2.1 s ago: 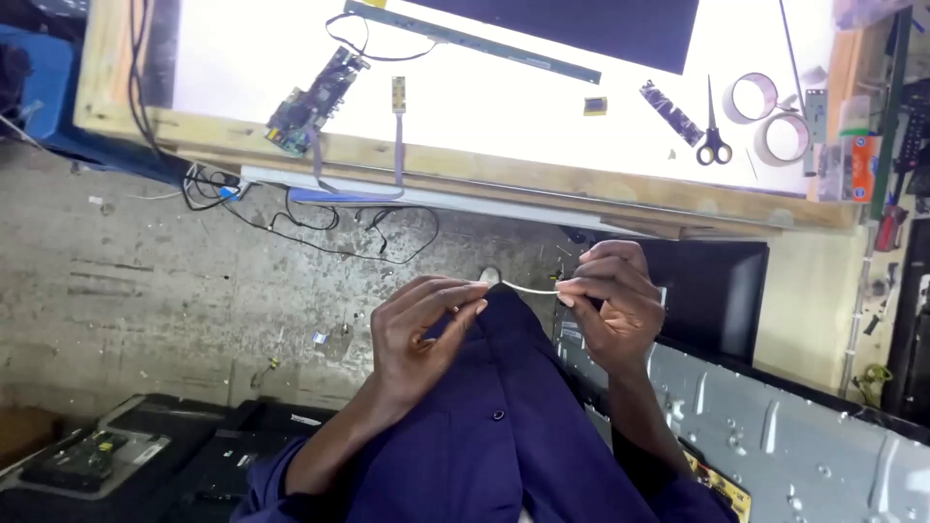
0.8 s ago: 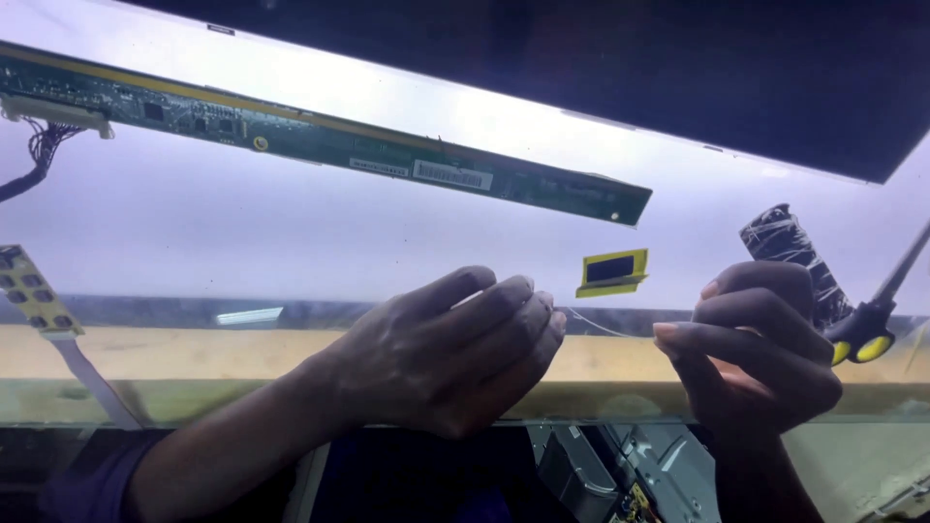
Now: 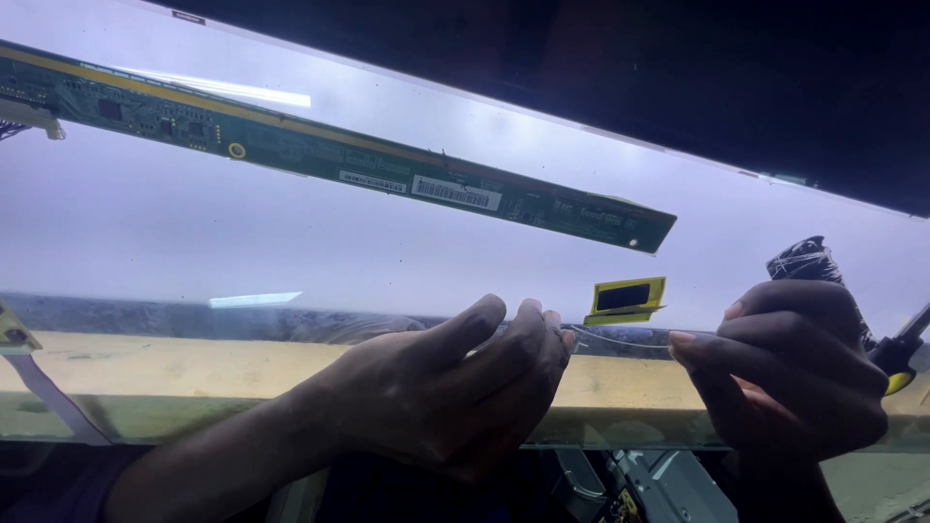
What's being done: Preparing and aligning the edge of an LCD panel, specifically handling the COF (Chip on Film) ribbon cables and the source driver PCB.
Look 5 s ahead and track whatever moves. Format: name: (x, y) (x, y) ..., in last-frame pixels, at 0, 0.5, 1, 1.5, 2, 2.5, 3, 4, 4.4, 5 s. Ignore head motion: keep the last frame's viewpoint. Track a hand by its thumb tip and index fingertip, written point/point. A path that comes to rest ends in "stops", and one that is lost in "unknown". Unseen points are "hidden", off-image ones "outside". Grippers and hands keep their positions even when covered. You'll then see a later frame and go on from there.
thin white adhesive tape strip: (622, 343) (617, 340) (615, 337) (612, 332) stops
left hand: (553, 363)/(560, 335) (548, 371)/(560, 334) (548, 372)/(559, 332) (547, 360)/(555, 328) (543, 362)/(560, 330) (546, 354)/(558, 330) (544, 352)/(557, 329) (548, 339)/(557, 329) stops
right hand: (684, 325)/(687, 347) (694, 326)/(681, 342) (686, 327)/(674, 339) (685, 325)/(675, 340) (685, 327)/(670, 337) (680, 327)/(666, 333) (678, 328)/(665, 332) (679, 334)/(664, 331) (675, 339)/(667, 332) (668, 353)/(666, 328)

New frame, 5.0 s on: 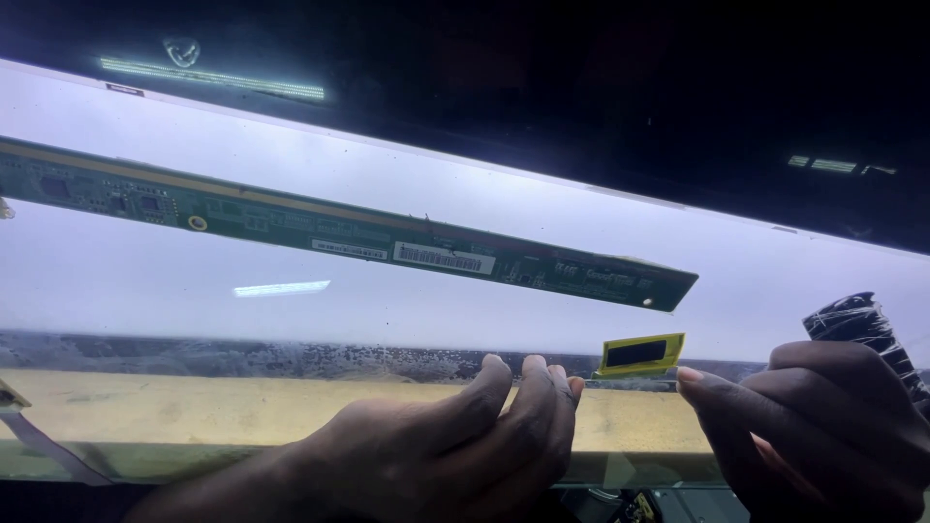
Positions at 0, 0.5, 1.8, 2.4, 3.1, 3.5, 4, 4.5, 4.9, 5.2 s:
left hand: (557, 395)/(566, 381) (557, 398)/(562, 382) (557, 411)/(581, 387) (556, 401)/(582, 387) (562, 394)/(580, 386) (560, 393)/(579, 386) (569, 404)/(598, 384) (566, 390)/(594, 382) (566, 401)/(597, 385) (575, 397)/(608, 386)
right hand: (697, 403)/(694, 375) (686, 407)/(694, 376) (693, 453)/(694, 377) (690, 425)/(694, 376) (711, 411)/(692, 380) (712, 398)/(693, 377) stops

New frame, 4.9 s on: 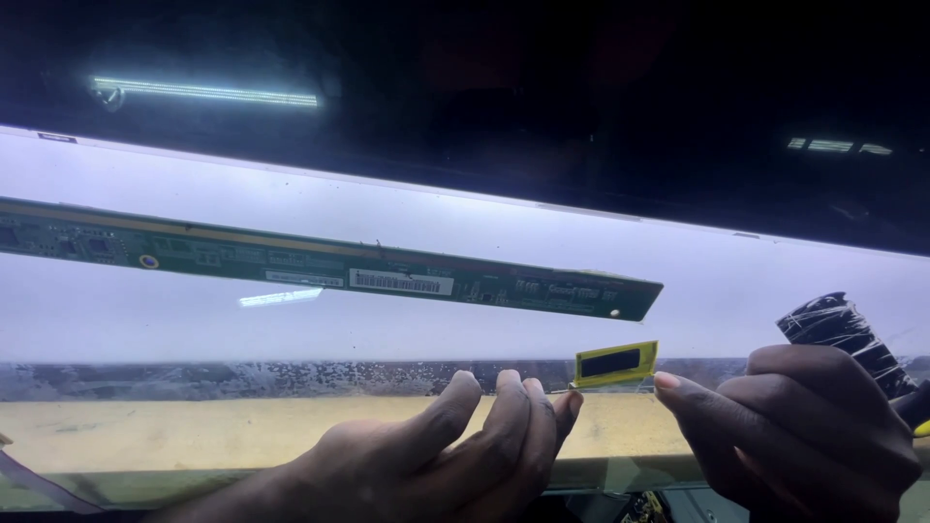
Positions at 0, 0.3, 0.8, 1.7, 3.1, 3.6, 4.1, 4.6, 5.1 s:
left hand: (537, 411)/(567, 394) (546, 407)/(577, 396) (550, 402)/(576, 389) (543, 407)/(579, 400) (541, 406)/(580, 396) (549, 403)/(583, 396) (556, 406)/(589, 396) (554, 408)/(583, 397) (552, 407)/(581, 397)
right hand: (688, 397)/(669, 380) (688, 399)/(669, 384) (688, 398)/(669, 382) (679, 384)/(678, 382) (670, 390)/(670, 383) (685, 404)/(681, 392) (627, 445)/(610, 407) (614, 446)/(609, 405) (605, 457)/(606, 410)

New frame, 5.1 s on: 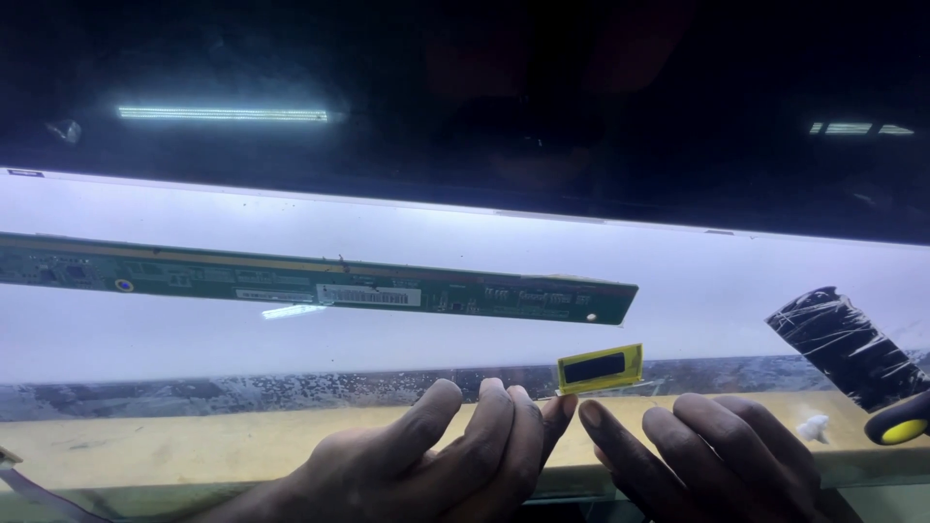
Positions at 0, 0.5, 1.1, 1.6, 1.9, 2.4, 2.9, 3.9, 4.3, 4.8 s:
left hand: (536, 409)/(562, 398) (536, 410)/(558, 400) (522, 406)/(555, 404) (527, 409)/(561, 402) (528, 416)/(560, 401) (528, 412)/(563, 401) (531, 416)/(563, 401) (531, 412)/(568, 399) (508, 444)/(519, 427) (480, 492)/(480, 474)
right hand: (598, 459)/(597, 410) (605, 435)/(595, 406) (623, 434)/(608, 403) (630, 445)/(618, 405) (631, 439)/(620, 401) (645, 443)/(629, 403) (649, 440)/(633, 395) (648, 450)/(645, 399) (668, 434)/(643, 395) (698, 470)/(662, 436)

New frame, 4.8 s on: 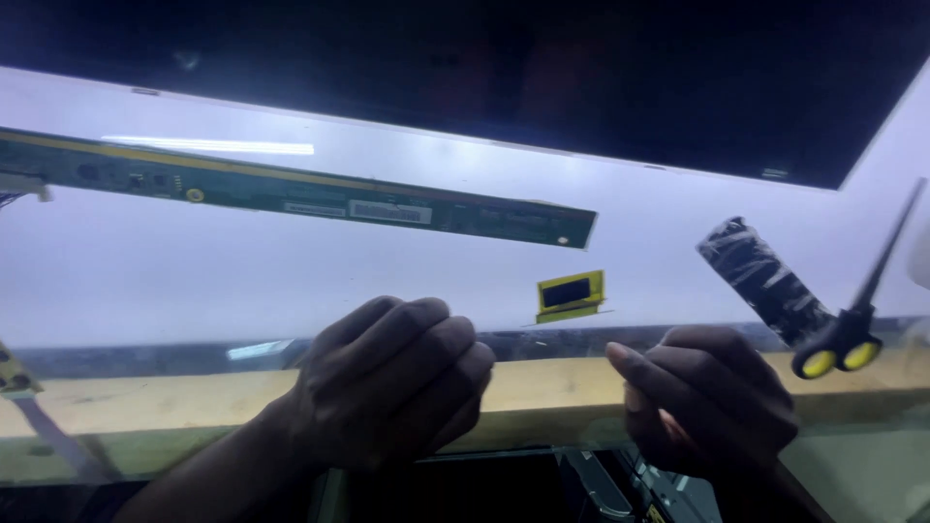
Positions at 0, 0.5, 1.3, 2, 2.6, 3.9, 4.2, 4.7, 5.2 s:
small white cotton wad: (743, 364) (743, 364) hidden hidden (547, 340) (590, 327) (643, 317) (710, 298) hidden
left hand: (478, 358)/(477, 357) (447, 354)/(444, 390) (451, 349)/(448, 381) (448, 349)/(440, 383) (457, 358)/(440, 378) (452, 353)/(437, 379) (446, 351)/(431, 382) (452, 346)/(436, 377) (453, 348)/(440, 371)
right hand: (643, 370)/(616, 349) (819, 411)/(824, 402) unknown

